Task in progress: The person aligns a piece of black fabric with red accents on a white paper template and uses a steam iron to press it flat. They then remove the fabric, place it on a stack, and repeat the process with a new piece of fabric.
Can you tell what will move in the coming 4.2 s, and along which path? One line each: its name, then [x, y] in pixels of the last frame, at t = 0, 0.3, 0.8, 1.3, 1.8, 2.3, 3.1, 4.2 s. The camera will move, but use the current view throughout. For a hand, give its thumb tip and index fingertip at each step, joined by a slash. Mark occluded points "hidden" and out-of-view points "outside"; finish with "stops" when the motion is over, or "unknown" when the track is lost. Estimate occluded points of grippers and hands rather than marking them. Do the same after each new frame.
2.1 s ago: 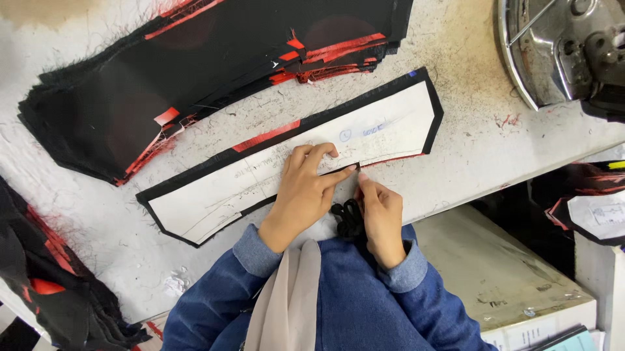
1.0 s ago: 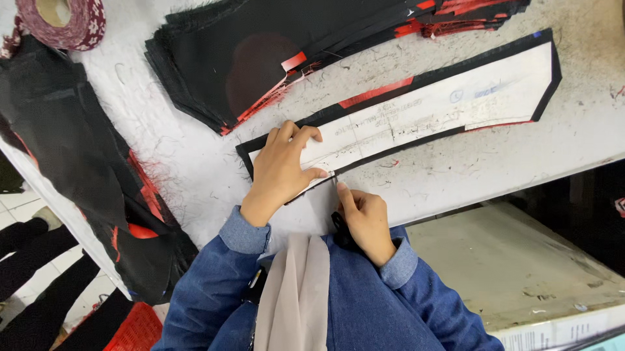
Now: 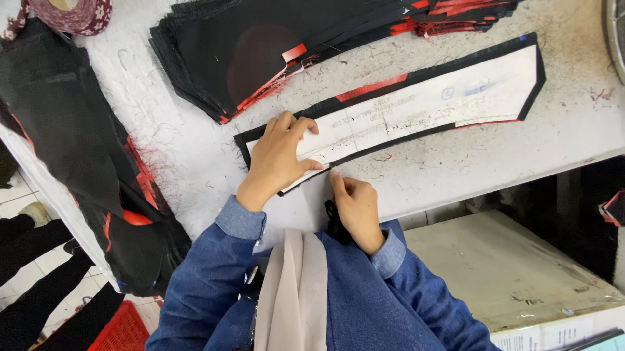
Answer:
steam iron: [616, 39] [616, 39] [616, 39] [616, 39] outside [593, 89] [503, 121] [473, 128]
red-handled thread snips: [335, 183] [330, 194] [321, 197] stops
left hand: [318, 167]/[315, 134] [311, 155]/[313, 136] [426, 146]/[429, 130] [439, 130]/[431, 120] [436, 135]/[419, 124] [432, 130]/[420, 125] [406, 148]/[379, 126] [391, 165]/[361, 140]
right hand: [336, 173]/[333, 199] [315, 202]/[330, 191] [466, 146]/[459, 125] [460, 127]/[456, 118] outside outside/[623, 86] [486, 152]/[522, 127] [445, 170]/[472, 139]

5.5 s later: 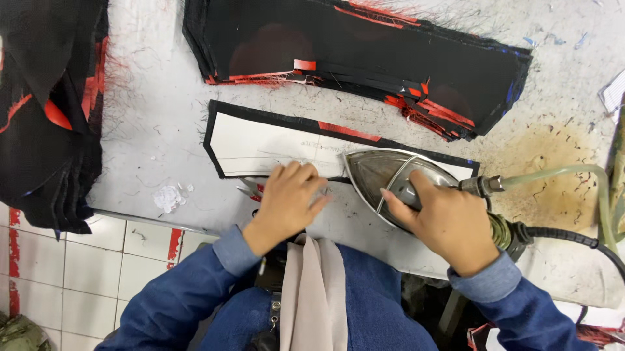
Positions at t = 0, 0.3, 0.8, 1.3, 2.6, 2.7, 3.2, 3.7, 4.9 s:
white paper template: [337, 157] [337, 157] [337, 157] [337, 157] [337, 157] [337, 157] [337, 157] [337, 157] [373, 245]
steam iron: [420, 190] [421, 189] [425, 188] [396, 210] [346, 195] [336, 192] [356, 189] [535, 217] [604, 234]
left hand: [334, 199]/[323, 184] [338, 238]/[335, 242] [321, 176]/[312, 177] [314, 173]/[305, 165] [253, 150]/[239, 140] [232, 151]/[217, 142] [225, 153]/[210, 145] [228, 150]/[212, 145] [205, 149]/[204, 135]
right hand: [385, 195]/[419, 192] [386, 195]/[416, 187] [389, 196]/[426, 191] [351, 240]/[380, 224] [299, 210]/[332, 203] [288, 207]/[323, 198] [298, 201]/[329, 183] [567, 196]/[580, 207] [424, 253]/[414, 235]

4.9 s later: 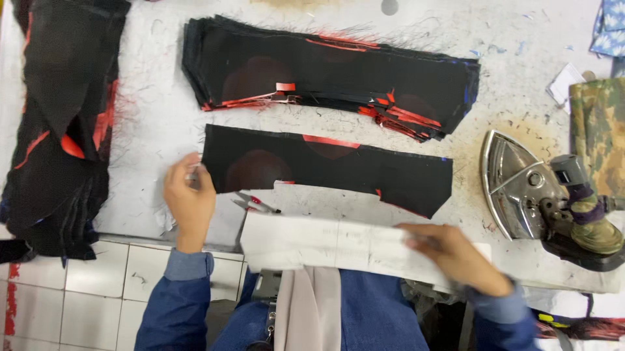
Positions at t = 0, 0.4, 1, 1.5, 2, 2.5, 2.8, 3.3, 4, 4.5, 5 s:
white paper template: [363, 248] [360, 226] stops
black fabric piece with red accents: [327, 164] [335, 164] [325, 68] [341, 72] stops
black fabric piece with red circles: [68, 117] [68, 117] [68, 117] [52, 116] [280, 175] [289, 207] [325, 241] [340, 186] [358, 192] [354, 202] [355, 203]
left hand: [200, 170]/[198, 157] [225, 163]/[226, 148] [180, 60]/[166, 47] [61, 148]/[29, 145] [315, 194]/[313, 197] [316, 219]/[319, 222] [298, 246]/[303, 231] [328, 236]/[323, 214] [340, 247]/[330, 211] [331, 259]/[321, 246] [340, 263]/[321, 246]
right hand: [406, 242]/[396, 228] [418, 180]/[435, 177] [435, 87]/[466, 73] [433, 140]/[443, 134] [330, 210]/[355, 154] [335, 256]/[338, 192] [373, 263]/[386, 251] [382, 206]/[388, 196] [368, 241]/[379, 253] [347, 265]/[347, 260] [353, 274]/[347, 263]

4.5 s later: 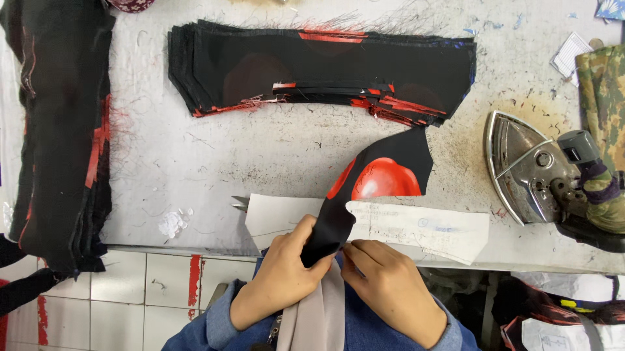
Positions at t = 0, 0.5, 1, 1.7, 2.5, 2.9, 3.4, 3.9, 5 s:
black fabric piece with red circles: [350, 195] [350, 197] [350, 195] [353, 193] [312, 175] [312, 175] [335, 176] [481, 231] [429, 229]
small white sticker: hidden hidden hidden [355, 253] [235, 223] [167, 220] hidden hidden hidden
left hand: [329, 254]/[318, 242] [339, 258]/[318, 242] [342, 258]/[316, 246] [347, 253]/[326, 233] [230, 229]/[242, 225] [173, 246]/[172, 233] [260, 204]/[256, 222] [324, 194]/[321, 195] [298, 211]/[296, 208]
right hand: [346, 259]/[345, 255] [350, 268]/[344, 258] [353, 257]/[354, 262] [363, 245]/[360, 255] [296, 240]/[291, 229] [312, 190]/[312, 188] [274, 229]/[266, 216] outside [579, 255]/[550, 242]

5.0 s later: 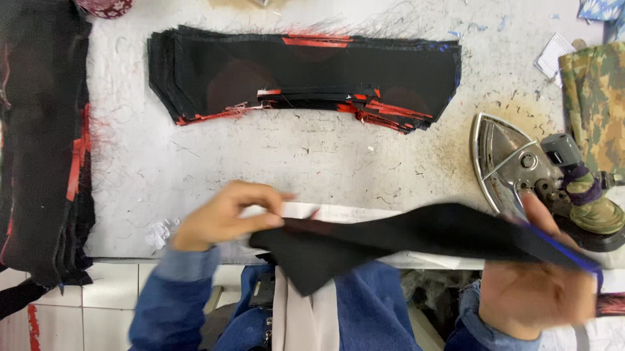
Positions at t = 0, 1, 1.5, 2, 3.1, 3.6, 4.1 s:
white paper template: [352, 214] [352, 214] [352, 214] [352, 214] [352, 214] [350, 226] [322, 165]
black fabric piece with red circles: [415, 234] [343, 206] [339, 205] [331, 171] [322, 150] stops
left hand: [284, 220]/[281, 217] [222, 239]/[215, 228] [222, 203]/[203, 188] [216, 146]/[205, 138] [263, 170]/[245, 146] [258, 216]/[229, 205] [214, 164]/[201, 169]
right hand: [561, 256]/[533, 244] [450, 175]/[454, 193] [458, 181]/[455, 196] [450, 167]/[452, 181] [378, 182]/[407, 159] [443, 245]/[486, 240] [429, 177]/[442, 173]

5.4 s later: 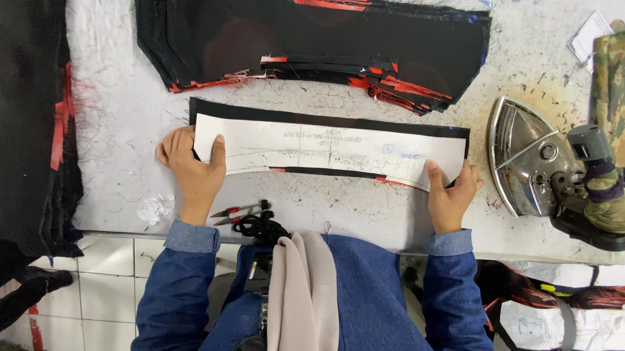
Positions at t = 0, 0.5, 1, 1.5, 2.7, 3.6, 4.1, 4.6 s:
red-handled thread snips: [237, 214] [237, 214] [237, 214] [237, 214] [237, 214] [371, 198] [401, 205] [400, 182]
left hand: [218, 137]/[205, 146] [220, 137]/[204, 144] [221, 139]/[205, 143] [219, 138]/[200, 140] [214, 181]/[223, 158] [267, 151]/[284, 144] [380, 175]/[395, 165] [377, 173]/[398, 168]
right hand: [430, 159]/[444, 173] [430, 159]/[444, 173] [430, 165]/[462, 166] [429, 196]/[427, 181] [419, 190]/[416, 183] [354, 196]/[353, 177] [402, 202]/[373, 204] [393, 180]/[374, 197]

